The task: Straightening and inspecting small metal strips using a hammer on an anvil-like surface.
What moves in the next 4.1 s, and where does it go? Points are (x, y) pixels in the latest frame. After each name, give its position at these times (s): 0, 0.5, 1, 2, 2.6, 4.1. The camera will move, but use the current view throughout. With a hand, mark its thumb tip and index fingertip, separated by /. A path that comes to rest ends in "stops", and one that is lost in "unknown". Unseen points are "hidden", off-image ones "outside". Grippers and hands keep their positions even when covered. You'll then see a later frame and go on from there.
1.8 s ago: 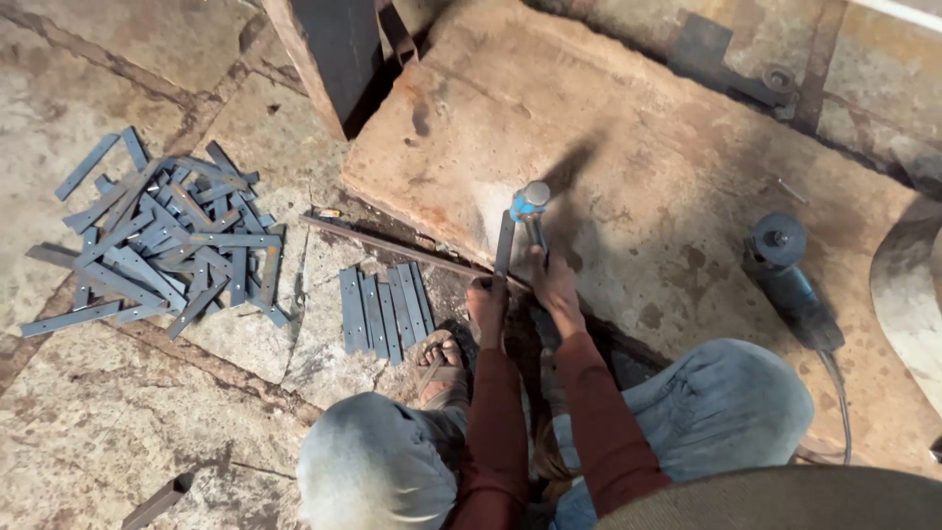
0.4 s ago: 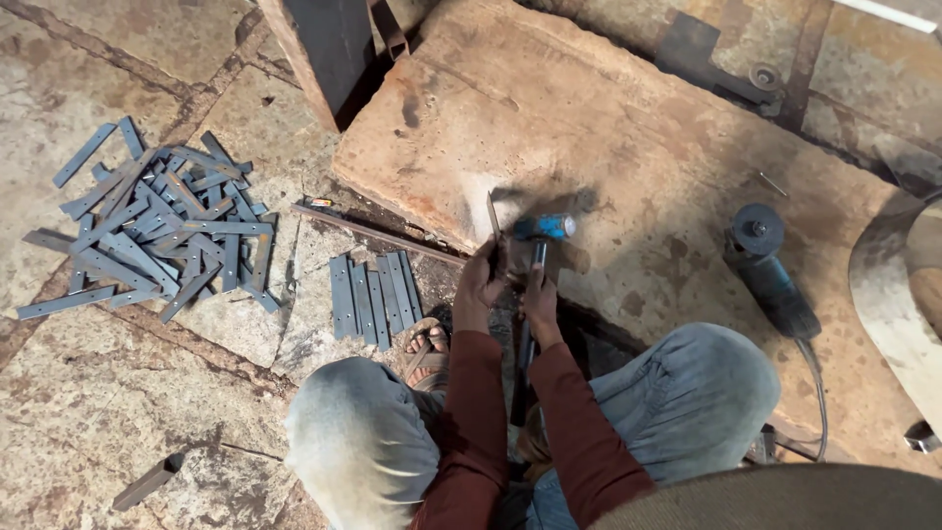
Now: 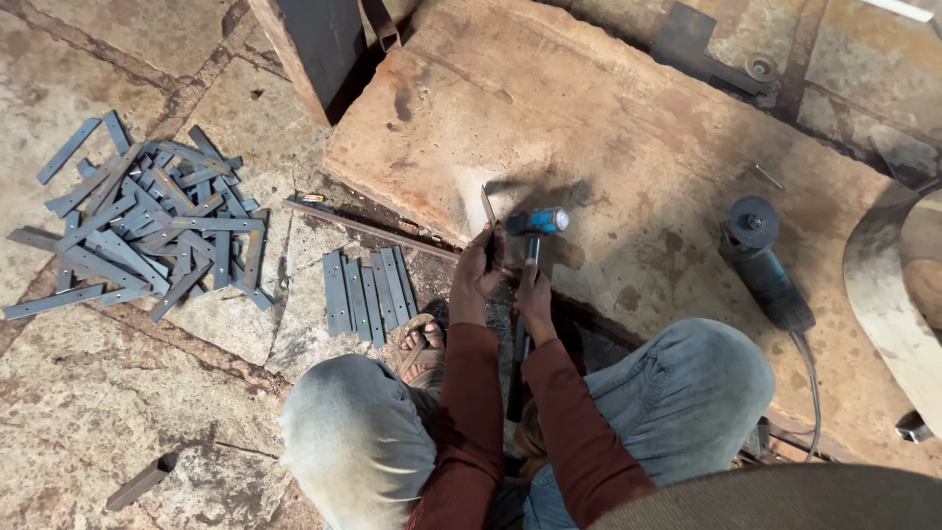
blue-headed hammer: (531, 256) (529, 258) (531, 214) (520, 243) (513, 252) (511, 254)
flat metal strip with holes: (490, 219) (495, 230) (483, 226) (483, 230) (474, 222) (142, 288)
left hand: (486, 225)/(494, 228) (493, 252)/(496, 253) (487, 263)/(489, 271) (486, 262)/(488, 269) (474, 231)/(485, 243) (345, 314)/(326, 313)
right hand: (531, 257)/(516, 279) (525, 260)/(517, 276) (524, 234)/(527, 248) (519, 257)/(528, 262) (510, 264)/(521, 265) (502, 265)/(510, 274)

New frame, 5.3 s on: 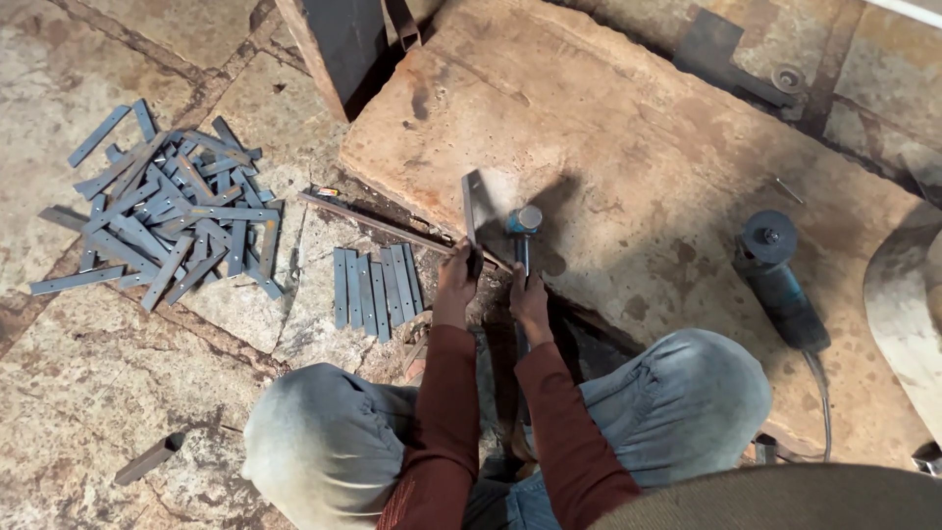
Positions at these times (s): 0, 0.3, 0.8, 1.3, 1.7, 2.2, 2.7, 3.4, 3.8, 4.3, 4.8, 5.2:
blue-headed hammer: (524, 255) (524, 254) (522, 251) (526, 250) (527, 242) (543, 219) (540, 203) (535, 208) (548, 249) (539, 256) stops
flat metal strip with holes: (469, 213) (473, 208) (481, 204) (471, 212) (488, 217) (500, 218) (500, 217) (500, 221) (501, 212) (508, 206) (487, 186) (489, 187)
left hand: (467, 240)/(468, 238) (468, 223)/(477, 225) (481, 217)/(489, 223) (464, 229)/(475, 232) (488, 249)/(486, 251) (494, 252)/(494, 259) (494, 249)/(493, 257) (494, 253)/(494, 259) (489, 247)/(496, 253) (506, 223)/(512, 226) (485, 203)/(493, 206) (490, 213)/(500, 216)
right hand: (517, 262)/(525, 273) (517, 262)/(522, 273) (514, 259)/(521, 268) (517, 258)/(526, 267) (520, 254)/(525, 263) (535, 238)/(537, 255) (532, 219)/(538, 234) (532, 217)/(536, 230) (539, 259)/(543, 268) (535, 264)/(532, 277) stops

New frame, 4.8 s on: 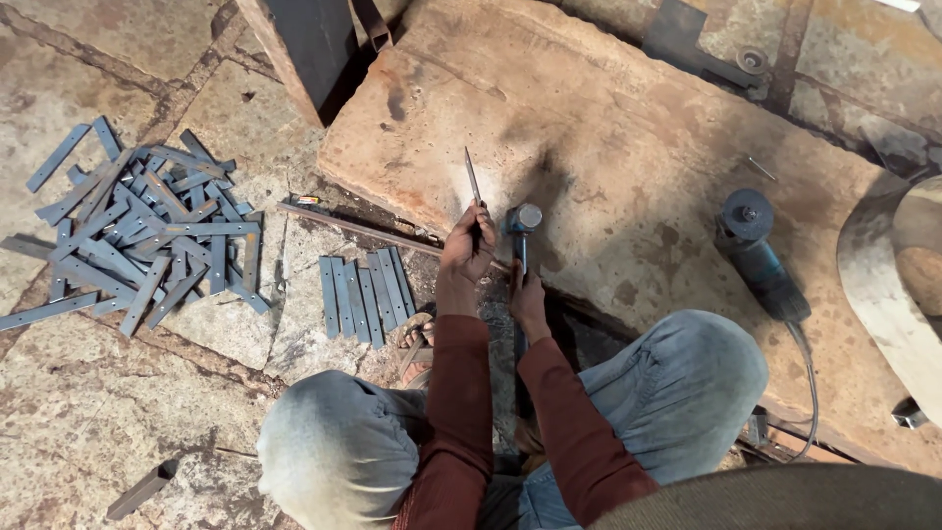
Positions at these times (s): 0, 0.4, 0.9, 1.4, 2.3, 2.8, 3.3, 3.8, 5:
blue-headed hammer: (523, 253) (521, 254) (520, 239) (519, 215) (527, 249) (525, 250) (523, 253) (520, 252) (520, 246)
flat metal strip with holes: (474, 185) (476, 187) (483, 230) (490, 239) (488, 222) (486, 218) (486, 223) (483, 214) (491, 216)
left hand: (470, 203)/(478, 205) (475, 212)/(485, 215) (482, 261)/(483, 270) (488, 271)/(482, 284) (480, 240)/(488, 245) (480, 221)/(489, 230) (478, 222)/(489, 230) (491, 230)/(477, 233) (488, 250)/(484, 254)
right hand: (519, 262)/(519, 275) (515, 262)/(521, 270) (518, 252)/(520, 276) (517, 225)/(521, 245) (522, 259)/(527, 270) (519, 259)/(526, 268) (516, 262)/(522, 272) (513, 263)/(523, 270) (517, 256)/(528, 262)

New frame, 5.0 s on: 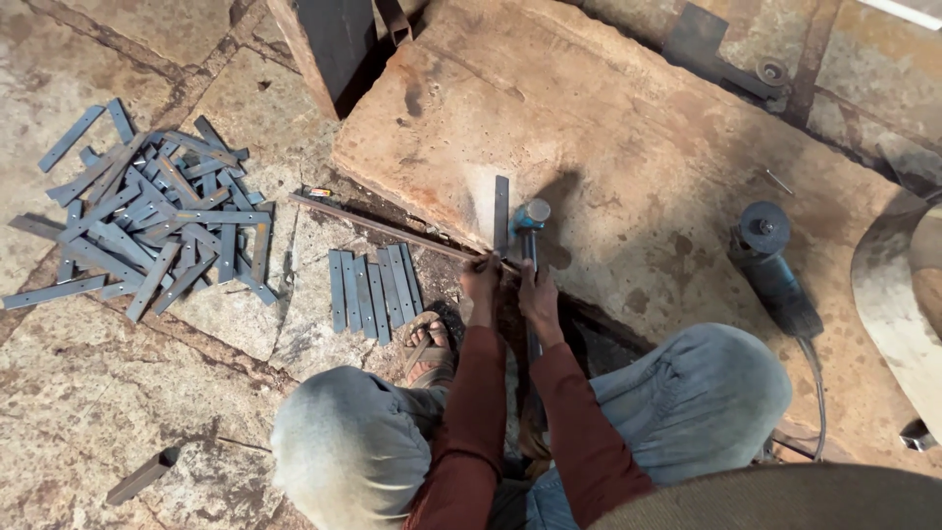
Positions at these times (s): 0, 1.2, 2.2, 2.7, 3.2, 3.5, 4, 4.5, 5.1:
blue-headed hammer: (530, 249) (526, 222) (529, 244) (551, 271) stops
flat metal strip with holes: (500, 216) (504, 222) (505, 226) (498, 213) (491, 198) (490, 192) (485, 205) stops
left hand: (496, 251)/(492, 255) (500, 261)/(497, 268) (501, 261)/(497, 266) (493, 224)/(502, 228) (486, 211)/(494, 211) (495, 216)/(500, 219) (490, 224)/(466, 213) (495, 213)/(452, 207) (496, 211)/(453, 206)
right hand: (527, 259)/(537, 264) (528, 233)/(530, 243) (530, 253)/(530, 266) (560, 271)/(539, 294) stops

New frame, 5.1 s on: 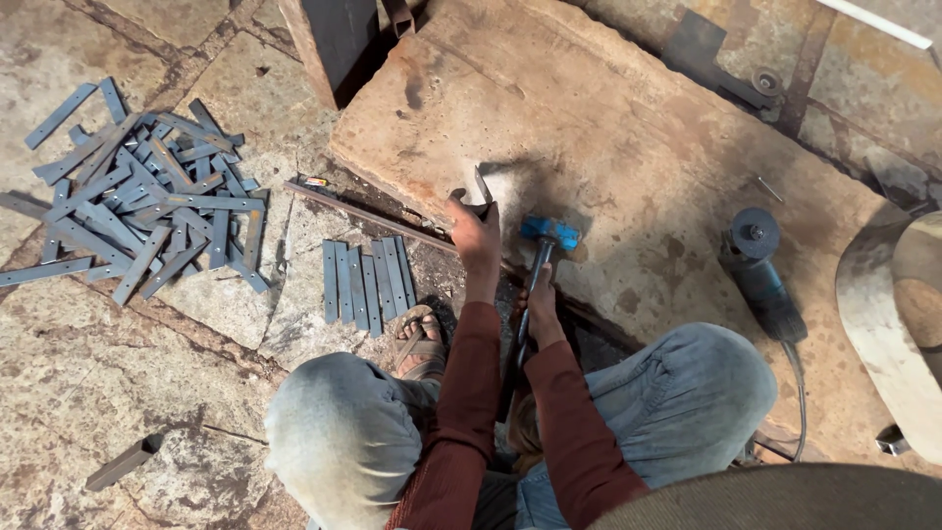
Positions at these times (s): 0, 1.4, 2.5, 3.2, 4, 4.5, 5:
blue-headed hammer: (542, 262) (535, 267) (537, 262) (537, 261) (539, 263) (525, 255) (515, 235)
flat metal strip with holes: (483, 194) (142, 194) stops
flat metal strip with holes: (393, 275) (387, 273) (474, 219) (484, 205) (488, 212) (488, 215) (496, 214)
left hand: (493, 203)/(451, 197) (400, 287)/(373, 285) (468, 242)/(469, 238) (480, 217)/(488, 222) (491, 239)/(487, 234) (487, 249)/(487, 255) (495, 247)/(492, 254)
right hand: (551, 262)/(528, 286) (544, 266)/(518, 286) (546, 264)/(523, 286) (546, 264)/(522, 284) (547, 265)/(524, 286) (522, 268)/(529, 268) (520, 253)/(533, 247)

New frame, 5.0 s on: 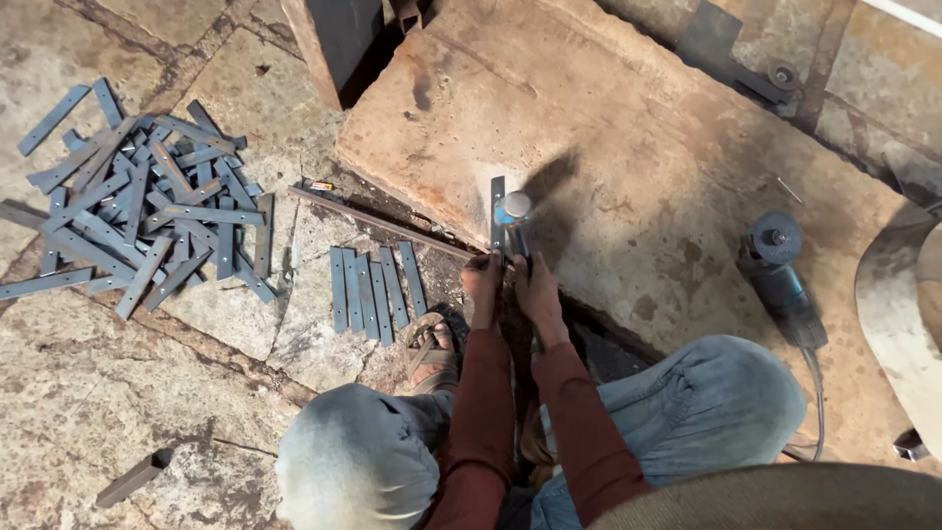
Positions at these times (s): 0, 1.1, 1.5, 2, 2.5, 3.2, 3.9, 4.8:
blue-headed hammer: (517, 238) (551, 246) (543, 250) stops
flat metal strip with holes: (497, 216) (499, 218) (503, 216) (503, 218) (500, 207) (487, 185) (480, 186) (477, 209)
left hand: (497, 250)/(494, 257) (484, 253)/(494, 256) (490, 253)/(486, 251) (494, 255)/(493, 257) (505, 224)/(499, 227) (496, 199)/(490, 202) (485, 196)/(485, 202) (472, 221)/(484, 220)
right hand: (522, 257)/(536, 251) (545, 258)/(542, 267) (537, 263)/(537, 272) (537, 261)/(536, 271) (537, 262)/(535, 274) stops

